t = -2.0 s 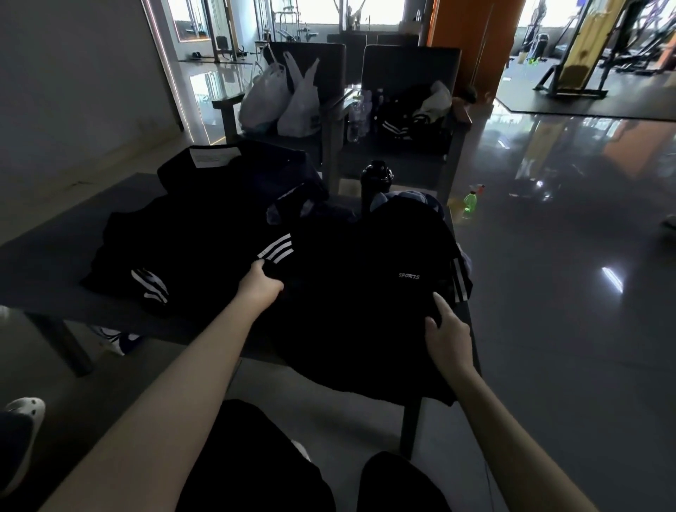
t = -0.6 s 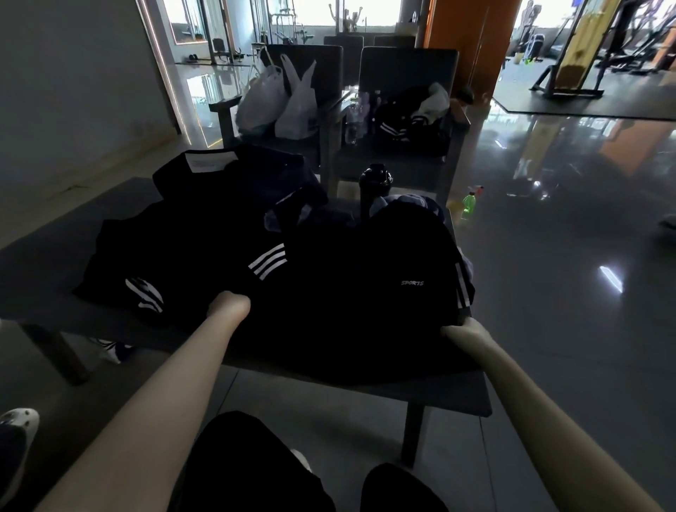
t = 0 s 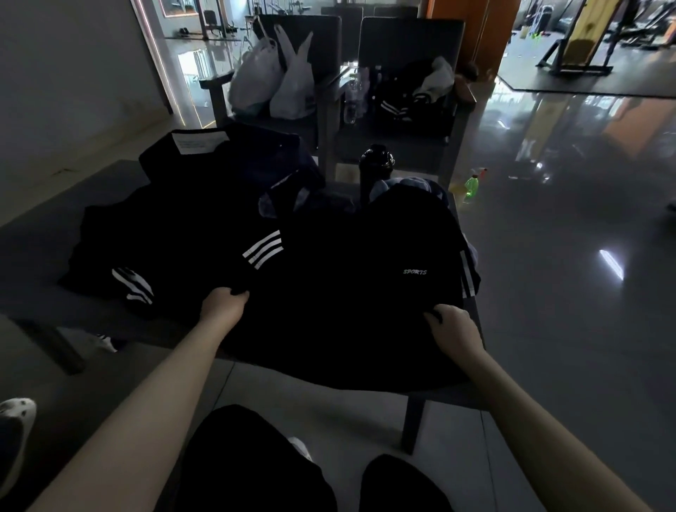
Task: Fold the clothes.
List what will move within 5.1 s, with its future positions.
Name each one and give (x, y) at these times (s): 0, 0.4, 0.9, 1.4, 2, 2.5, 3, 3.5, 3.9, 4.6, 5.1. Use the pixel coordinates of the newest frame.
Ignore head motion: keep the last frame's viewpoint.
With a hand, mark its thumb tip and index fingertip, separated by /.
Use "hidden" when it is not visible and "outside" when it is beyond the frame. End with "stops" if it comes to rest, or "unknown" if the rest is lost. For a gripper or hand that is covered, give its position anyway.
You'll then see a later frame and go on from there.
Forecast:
black sports T-shirt with three-stripe sleeves: (354, 290) (353, 288) (353, 291) (357, 281) (357, 282) (356, 297) (360, 301) (363, 302) (361, 307) (362, 301) (355, 310)
left hand: (249, 289)/(240, 288) (230, 277)/(218, 276) (232, 246)/(229, 249) (265, 241)/(250, 247) (258, 319)/(239, 307) (220, 299)/(221, 304) (226, 326)/(213, 319) (291, 330)/(281, 304) (382, 303)/(382, 281) (389, 289)/(391, 279) (409, 256)/(391, 263)
right hand: (429, 314)/(435, 327) (445, 318)/(456, 312) (487, 283)/(483, 287) (448, 272)/(454, 271) (447, 341)/(451, 336) (484, 339)/(476, 354) (479, 360)/(485, 362) (473, 347)/(477, 360) (479, 295)/(483, 296) (458, 224)/(454, 219) (437, 300)/(437, 286)

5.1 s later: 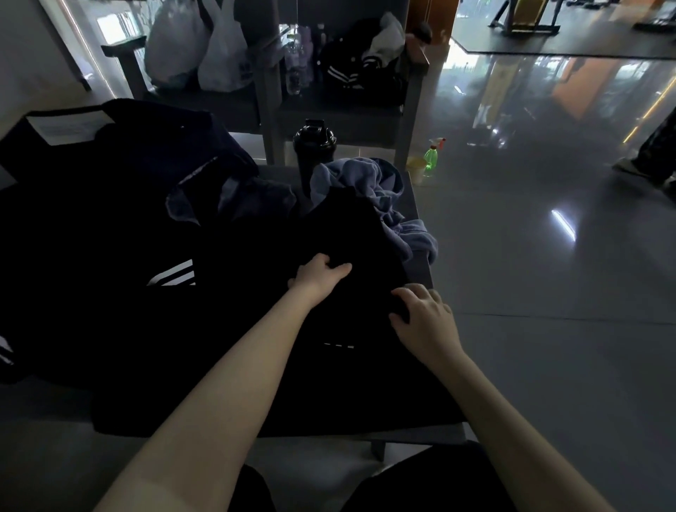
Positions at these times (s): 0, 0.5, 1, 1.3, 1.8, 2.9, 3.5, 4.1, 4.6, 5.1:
black sports T-shirt with three-stripe sleeves: (296, 333) (302, 335) (319, 337) (301, 338) (290, 333) (269, 319) (269, 326) (292, 324) (294, 319) (293, 313)
left hand: (356, 260)/(339, 266) (378, 208)/(374, 206) (395, 205)/(387, 197) (382, 263)/(380, 245) (314, 280)/(316, 259) (190, 239)/(197, 233) (157, 256)/(156, 247) (157, 310)/(178, 282) (124, 285)/(147, 269) (130, 295)/(145, 286)
right hand: (392, 312)/(392, 292) (400, 314)/(406, 293) (399, 318)/(416, 292) (399, 325)/(404, 295) (361, 317)/(367, 293) (226, 221)/(227, 243) (238, 237)/(245, 245) (235, 288)/(251, 283) (236, 281)/(242, 284) (248, 254)/(258, 240)

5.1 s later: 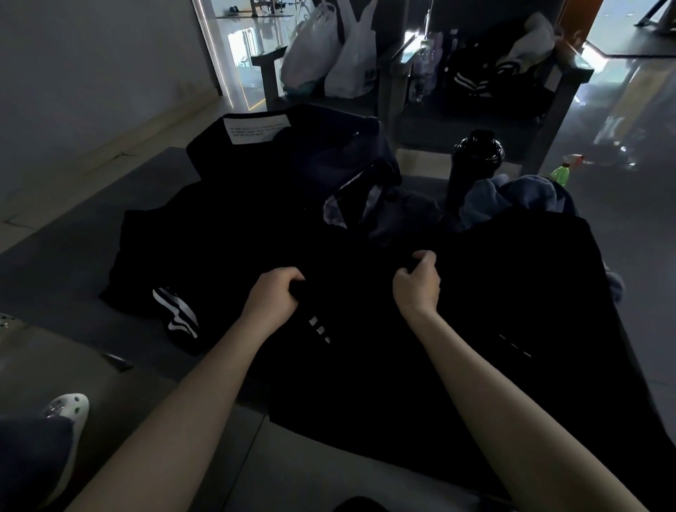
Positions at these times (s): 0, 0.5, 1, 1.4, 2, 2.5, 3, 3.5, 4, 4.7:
black sports T-shirt with three-stripe sleeves: (454, 343) (455, 352) (454, 357) (453, 360) (455, 357) (444, 349) (450, 357) (463, 358) (473, 372) (477, 383)
left hand: (293, 292)/(307, 286) (302, 300)/(322, 298) (299, 288)/(314, 280) (306, 315)/(315, 310) (359, 320)/(356, 301) (375, 307)/(372, 279) (385, 318)/(378, 289) (394, 386)/(385, 342) (357, 438)/(376, 384) (330, 399)/(314, 395)
right hand: (407, 269)/(415, 255) (393, 284)/(406, 264) (402, 264)/(416, 247) (394, 306)/(400, 289) (408, 287)/(410, 273) (388, 261)/(393, 226) (409, 286)/(406, 269) (486, 409)/(492, 369) outside/(552, 431) outside/(659, 491)

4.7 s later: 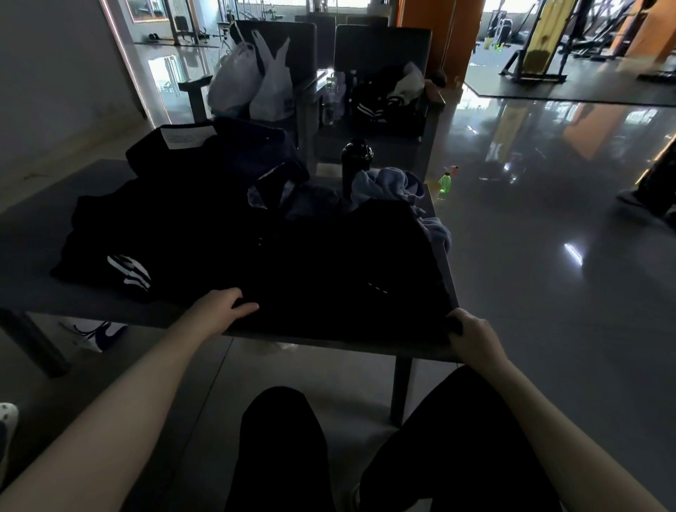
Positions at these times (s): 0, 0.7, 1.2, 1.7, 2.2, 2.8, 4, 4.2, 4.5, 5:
black sports T-shirt with three-stripe sleeves: (346, 280) (345, 298) (351, 272) (353, 275) (358, 277) (339, 288) (372, 292) stops
left hand: (255, 305)/(244, 309) (243, 271)/(239, 257) (264, 226)/(255, 216) (271, 236)/(260, 226) (317, 269)/(309, 253) (270, 286)/(256, 271) (305, 308)/(324, 304) (315, 316)/(324, 311) (334, 297)/(325, 274) (337, 296)/(323, 276)
right hand: (451, 328)/(445, 323) (460, 283)/(455, 288) (450, 242)/(449, 254) (438, 242)/(444, 247) (397, 276)/(409, 261) (392, 297)/(406, 277) (386, 298)/(398, 277) (385, 297)/(396, 275) (385, 298)/(393, 276) (439, 300)/(465, 301)

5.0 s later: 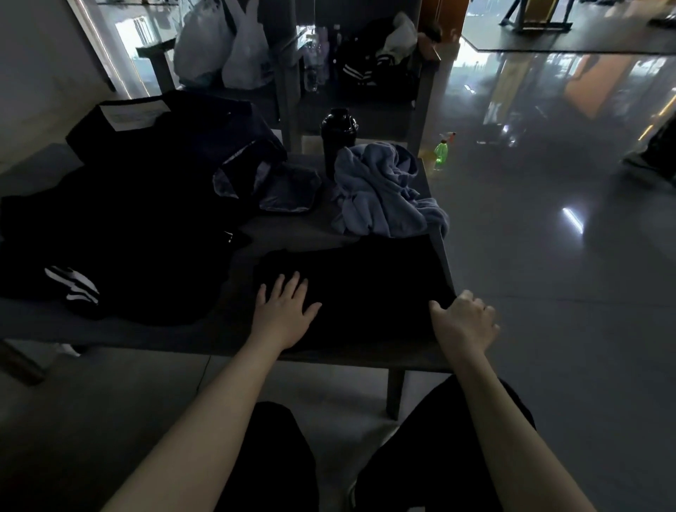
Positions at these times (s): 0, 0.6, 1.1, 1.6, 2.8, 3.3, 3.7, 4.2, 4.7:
black sports T-shirt with three-stripe sleeves: (359, 296) (338, 294) (328, 295) (332, 306) (318, 296) (319, 304) (316, 284) (300, 269) (299, 268)
left hand: (318, 300)/(303, 276) (316, 301)/(303, 278) (317, 303)/(307, 278) (333, 297)/(308, 276) (284, 357)/(302, 313) (283, 317)/(292, 298) (269, 260)/(273, 261) (276, 263)/(262, 249) (283, 264)/(270, 236)
right hand: (435, 300)/(464, 300) (398, 291)/(397, 278) (362, 291)/(360, 268) (350, 310)/(348, 299) (354, 332)/(350, 307) (367, 347)/(360, 312) (374, 297)/(372, 279) (350, 256)/(350, 252) (334, 255)/(347, 233)

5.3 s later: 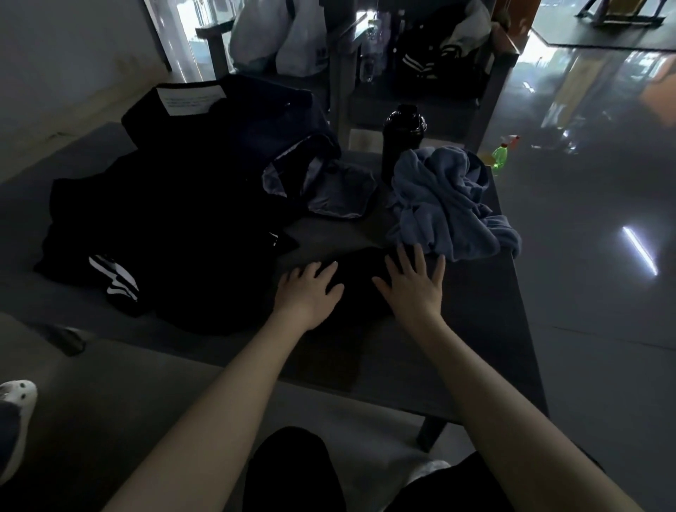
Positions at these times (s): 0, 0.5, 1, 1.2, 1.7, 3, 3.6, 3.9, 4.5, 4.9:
black sports T-shirt with three-stripe sleeves: (357, 287) (329, 278) (334, 214) (338, 196) (329, 195) (217, 181) (217, 181) (217, 181) (217, 181) hidden
black garment with white logo: (161, 245) (161, 245) (161, 245) (161, 245) (161, 245) (173, 248) (183, 239) (182, 246) (215, 246) (225, 241)
left hand: (339, 281)/(332, 258) (327, 284)/(296, 283) (334, 234)/(325, 226) (332, 217)/(317, 196) (320, 226)/(312, 215) (192, 238)/(199, 252) (163, 285)/(144, 268) (148, 278)/(156, 275) (173, 251)/(164, 241) (133, 276)/(129, 268)
right hand: (378, 275)/(389, 251) (347, 292)/(358, 272) (355, 249)/(365, 220) (352, 224)/(366, 199) (345, 235)/(355, 215) (216, 239)/(243, 200) (238, 191)/(222, 189) (198, 276)/(209, 223) (248, 195)/(236, 193) (288, 148)/(287, 159)

